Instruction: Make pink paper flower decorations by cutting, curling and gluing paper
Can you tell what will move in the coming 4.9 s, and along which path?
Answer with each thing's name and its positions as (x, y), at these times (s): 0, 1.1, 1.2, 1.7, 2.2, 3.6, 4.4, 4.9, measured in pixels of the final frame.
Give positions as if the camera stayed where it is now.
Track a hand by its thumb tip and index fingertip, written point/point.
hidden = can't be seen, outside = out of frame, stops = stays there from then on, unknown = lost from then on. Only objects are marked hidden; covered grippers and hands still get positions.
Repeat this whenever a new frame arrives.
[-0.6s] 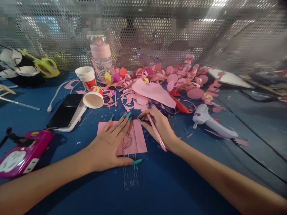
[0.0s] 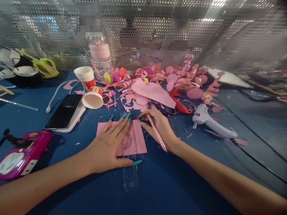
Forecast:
pink patterned pen: (157, 133) (163, 127) stops
right hand: (143, 122)/(140, 118) (145, 113)/(142, 116) stops

